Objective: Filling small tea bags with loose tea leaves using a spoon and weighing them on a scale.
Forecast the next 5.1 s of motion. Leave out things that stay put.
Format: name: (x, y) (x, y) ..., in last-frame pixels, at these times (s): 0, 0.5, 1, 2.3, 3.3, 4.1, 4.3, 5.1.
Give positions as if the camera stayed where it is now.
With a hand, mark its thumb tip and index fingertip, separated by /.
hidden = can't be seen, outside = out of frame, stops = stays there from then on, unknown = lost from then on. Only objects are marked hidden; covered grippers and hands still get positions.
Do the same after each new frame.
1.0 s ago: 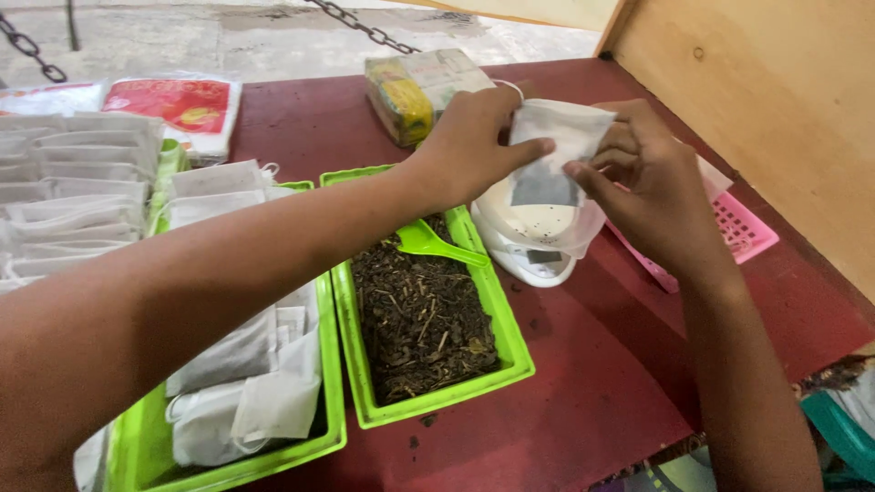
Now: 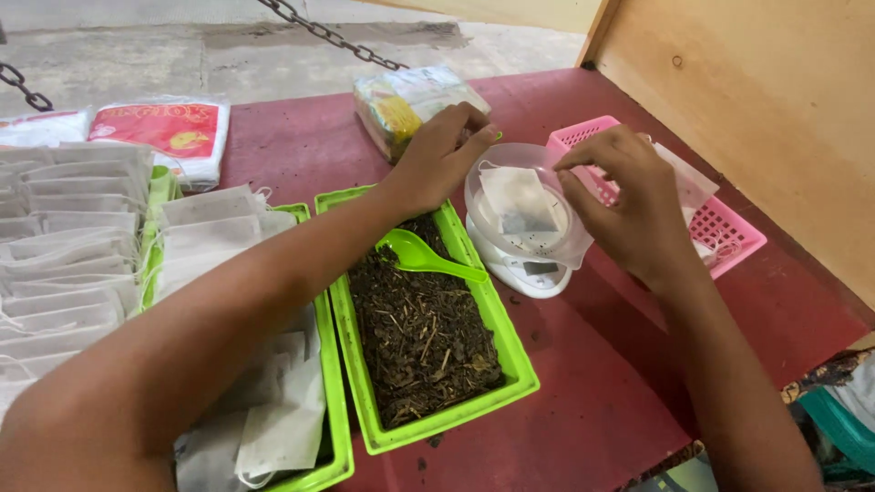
left hand: (498, 128)/(492, 130) (492, 160)/(486, 147) (487, 140)/(477, 152) (487, 141)/(484, 140) (489, 150)/(485, 144) (487, 155)/(484, 146) stops
right hand: (563, 176)/(556, 170) (568, 169)/(562, 166) (570, 167)/(567, 164) (575, 168)/(570, 164) (567, 173)/(564, 167) (557, 183)/(553, 178) (561, 185)/(554, 177) (550, 193)/(545, 189)

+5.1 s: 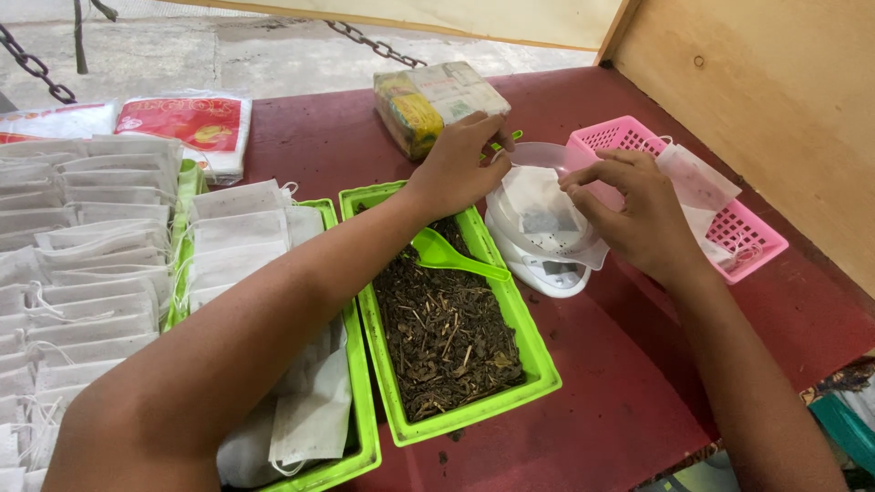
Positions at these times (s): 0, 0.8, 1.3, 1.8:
white tea bag with tea leaves: (540, 201) (542, 199) (545, 180) (504, 212)
left hand: (509, 155)/(508, 145) (522, 152)/(512, 184) (541, 184)/(528, 157) (500, 218)/(482, 206)
right hand: (573, 192)/(568, 188) (588, 177)/(548, 201) (609, 163)/(560, 166) (515, 240)/(554, 178)

